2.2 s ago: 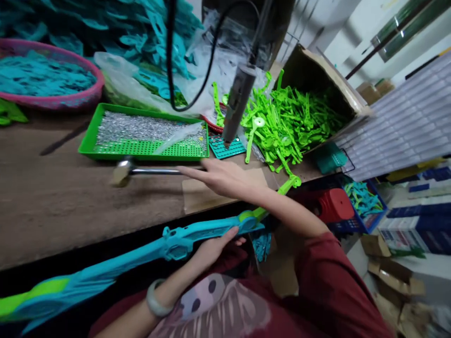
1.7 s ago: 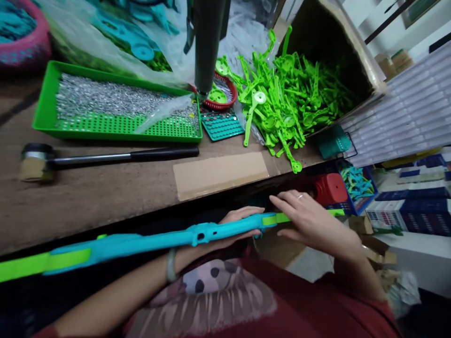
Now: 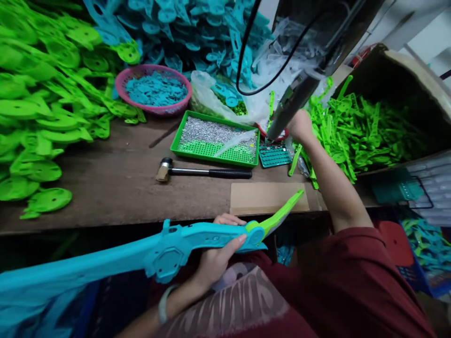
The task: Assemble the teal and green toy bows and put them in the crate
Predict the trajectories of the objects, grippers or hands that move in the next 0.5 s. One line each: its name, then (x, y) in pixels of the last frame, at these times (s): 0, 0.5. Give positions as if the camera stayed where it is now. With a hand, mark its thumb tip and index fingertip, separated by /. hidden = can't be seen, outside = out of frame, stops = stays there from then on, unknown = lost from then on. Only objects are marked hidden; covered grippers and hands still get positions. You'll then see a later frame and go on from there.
assembled teal and green toy bow: (168, 250) (224, 220)
left hand: (240, 233)/(234, 230) (269, 261)/(269, 247)

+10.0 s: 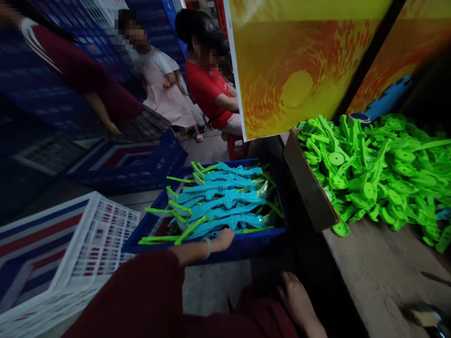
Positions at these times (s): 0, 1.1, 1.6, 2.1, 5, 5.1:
assembled teal and green toy bow: (229, 223) (229, 223) (229, 223) (229, 223) (252, 227) (253, 226)
blue plastic crate of bows: (211, 211) hidden (214, 217) (213, 214) (219, 216) (219, 216)

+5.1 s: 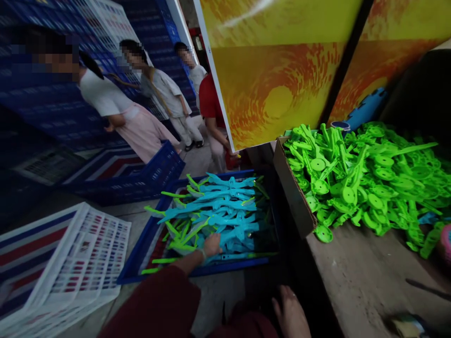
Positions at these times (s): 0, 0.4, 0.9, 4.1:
assembled teal and green toy bow: (236, 234) (228, 235) (222, 239) (155, 184)
left hand: (224, 243)/(223, 236) (216, 242)/(214, 234) (225, 254)/(223, 242) (127, 189)/(116, 184)
right hand: (277, 296)/(277, 285) (277, 296)/(276, 288) (274, 295)/(274, 290) (266, 305)/(265, 293)

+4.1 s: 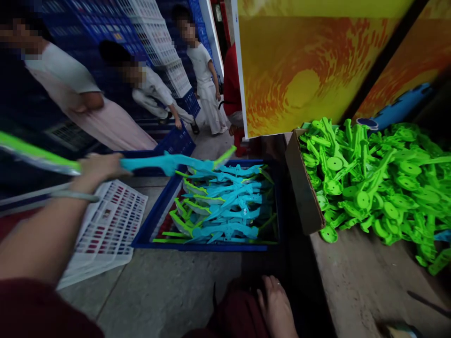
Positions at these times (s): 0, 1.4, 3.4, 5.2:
assembled teal and green toy bow: (168, 163) (229, 187) (236, 189) hidden
left hand: (142, 165)/(133, 159) (240, 199)/(238, 192) (244, 243)/(245, 237) unknown
right hand: (261, 289)/(261, 278) (263, 277)/(264, 274) (273, 291)/(272, 280) unknown

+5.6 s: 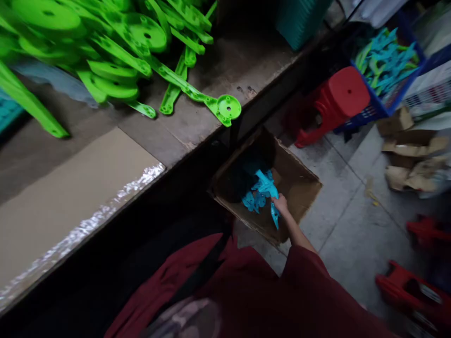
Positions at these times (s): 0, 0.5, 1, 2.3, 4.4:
teal bow body half: (269, 191) (289, 192) (262, 222) outside hidden
right hand: (272, 198)/(275, 198) (285, 199)/(289, 198) (210, 292)/(228, 248) outside unknown

